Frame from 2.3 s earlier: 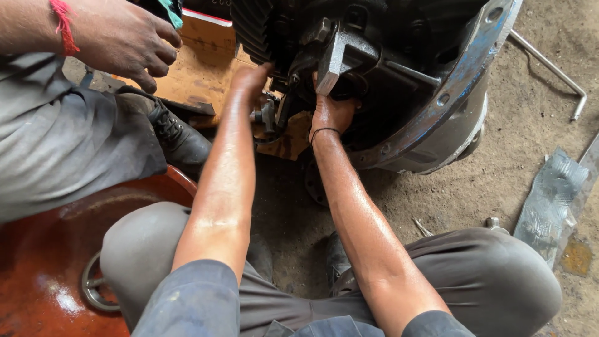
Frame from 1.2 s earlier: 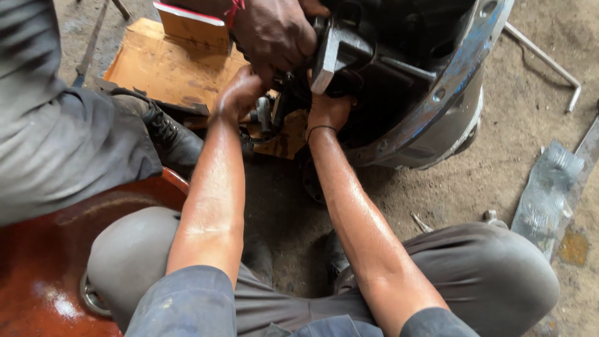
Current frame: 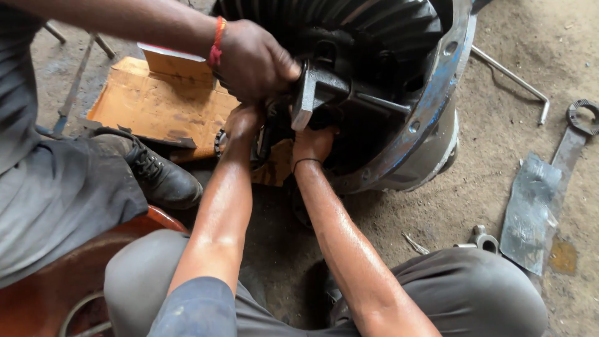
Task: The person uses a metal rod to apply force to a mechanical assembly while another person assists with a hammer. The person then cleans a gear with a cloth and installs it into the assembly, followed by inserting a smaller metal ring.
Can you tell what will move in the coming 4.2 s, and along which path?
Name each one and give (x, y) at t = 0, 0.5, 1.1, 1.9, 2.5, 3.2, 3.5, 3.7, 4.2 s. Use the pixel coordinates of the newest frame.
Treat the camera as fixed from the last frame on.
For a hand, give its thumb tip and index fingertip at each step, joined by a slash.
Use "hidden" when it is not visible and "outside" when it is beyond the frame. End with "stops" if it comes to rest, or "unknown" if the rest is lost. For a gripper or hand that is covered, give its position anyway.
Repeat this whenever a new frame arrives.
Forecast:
left hand: (261, 102)/(255, 105) (272, 93)/(270, 86) (272, 113)/(270, 114) (274, 98)/(274, 113) (282, 101)/(276, 113) (279, 103)/(271, 121) (283, 109)/(278, 114) (286, 110)/(280, 116) (283, 114)/(277, 116)
right hand: (293, 107)/(328, 119) (302, 114)/(337, 122) (306, 110)/(325, 124) (310, 103)/(339, 122) (310, 113)/(348, 132) (311, 115)/(337, 131) (312, 112)/(331, 126) (311, 113)/(333, 128) (311, 113)/(328, 127)

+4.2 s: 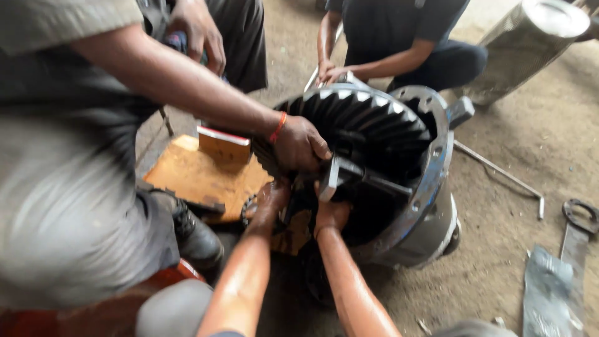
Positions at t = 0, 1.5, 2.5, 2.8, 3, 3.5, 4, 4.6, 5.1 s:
left hand: (290, 185)/(285, 188) (281, 179)/(279, 181) (285, 178)/(282, 181) (277, 174)/(276, 180) (277, 175)/(268, 188) (271, 180)/(270, 183) (272, 186)/(270, 188) (279, 178)/(274, 190) (281, 182)/(272, 194)
right hand: (316, 185)/(331, 198) (308, 179)/(329, 192) (307, 180)/(323, 189) (306, 180)/(324, 191) (305, 178)/(329, 191) (306, 179)/(325, 191) (304, 179)/(320, 187) (305, 178)/(317, 187) (308, 182)/(314, 185)

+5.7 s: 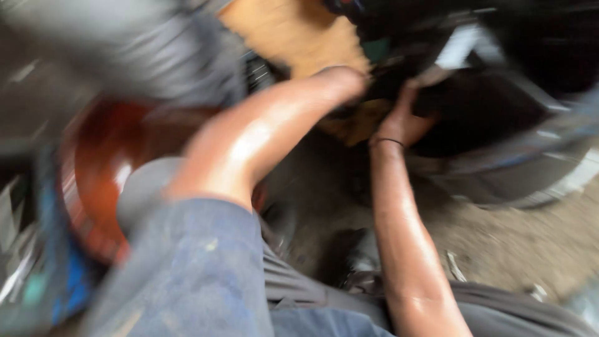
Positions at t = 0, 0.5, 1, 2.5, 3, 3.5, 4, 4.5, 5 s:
notched threaded metal ring: (147, 180) (147, 180) (151, 188) (154, 236) (149, 230) (308, 104) (421, 101) (388, 141) (354, 171)
long metal rod with head: (160, 174) (160, 174) (159, 159) (166, 180) stops
left hand: (362, 87)/(339, 102) (95, 245)/(102, 224) (159, 231)/(157, 217) (132, 284)/(132, 291) (91, 333)/(80, 317) unknown
right hand: (406, 85)/(423, 93) (186, 187)/(176, 177) (195, 170)/(198, 164) unknown

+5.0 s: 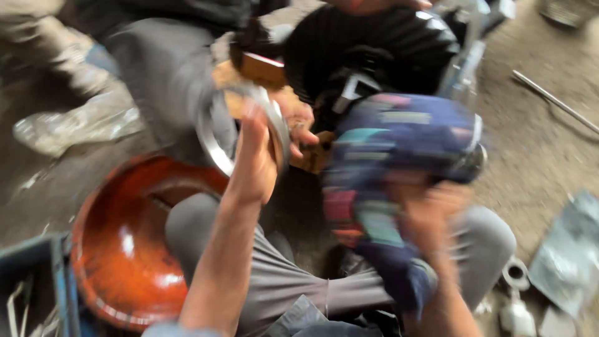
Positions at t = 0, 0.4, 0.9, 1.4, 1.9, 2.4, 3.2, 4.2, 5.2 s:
notched threaded metal ring: (243, 133) (348, 223) (341, 215) (327, 225) (364, 154) (383, 173) (343, 181) (316, 125) (337, 90)
navy patterned cloth: (398, 173) (270, 256) (303, 207) (231, 214) (284, 181) (327, 179) (203, 191) (274, 257) (274, 257)
left hand: (236, 104)/(280, 103) (296, 231)/(325, 220) (333, 226)/(333, 164) (327, 220)/(321, 173) (278, 151)/(290, 143) (356, 152)/(352, 168) (253, 241)/(271, 230) (292, 106)/(324, 114) (306, 99)/(340, 96)
right hand: (366, 182)/(384, 143) (360, 238)/(341, 226) (364, 197)/(346, 216) (401, 206)/(358, 224) (466, 163)/(413, 191) (386, 176)/(378, 169) (428, 165)/(393, 177) (317, 116)/(329, 126) (352, 87)/(354, 81)

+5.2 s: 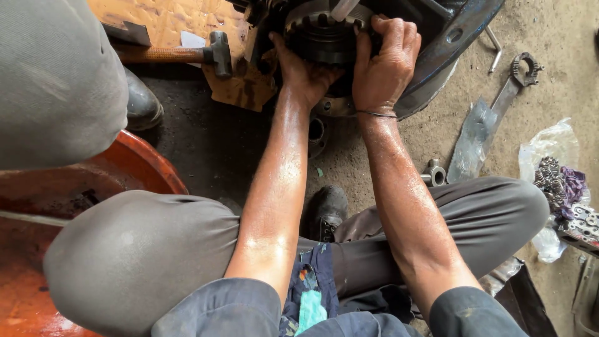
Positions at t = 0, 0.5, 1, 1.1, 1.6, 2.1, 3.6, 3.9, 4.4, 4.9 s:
notched threaded metal ring: (326, 30) (318, 32) (338, 103) (341, 101) (345, 103) (336, 106) (332, 99) stops
left hand: (268, 40)/(310, 34) (273, 41)/(310, 32) (278, 6)/(270, 17) (273, 8)/(275, 20) (308, 5)/(304, 22) (288, 12)/(279, 6) (280, 12)/outside (304, 5)/(285, 11) outside outside/(264, 8)
right hand: (365, 32)/(376, 25) (359, 42)/(377, 17) (357, 101)/(370, 89) (358, 102)/(370, 88) (354, 103)/(368, 91) (350, 104)/(362, 92) (347, 101)/(359, 91) stops

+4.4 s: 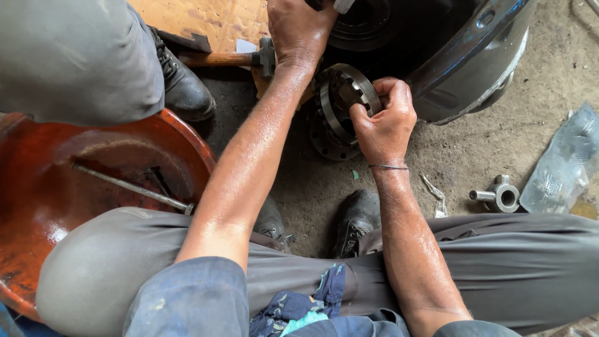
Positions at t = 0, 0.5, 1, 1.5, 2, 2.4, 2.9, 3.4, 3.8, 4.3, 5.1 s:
notched threaded metal ring: (349, 102) (349, 102) (349, 101) (347, 100) (346, 100) (348, 100) (351, 97) (350, 101) (357, 79) (359, 39) (344, 29)
left hand: outside/(310, 3) outside/(294, 14) outside/(326, 4) outside/(323, 11) outside/(308, 26) outside/(291, 26) (308, 9)/(289, 7) (301, 15)/(293, 16) (299, 28)/(298, 26) (312, 38)/(324, 45) (309, 34)/(311, 35)
right hand: (364, 102)/(376, 91) (362, 103)/(376, 92) (362, 104)/(374, 90) (360, 102)/(373, 92) (360, 101)/(371, 89) (361, 100)/(373, 88) (365, 98)/(377, 88) (365, 100)/(376, 89) (379, 83)/(389, 67) (378, 24)/(392, 13) (372, 9)/(384, 7)

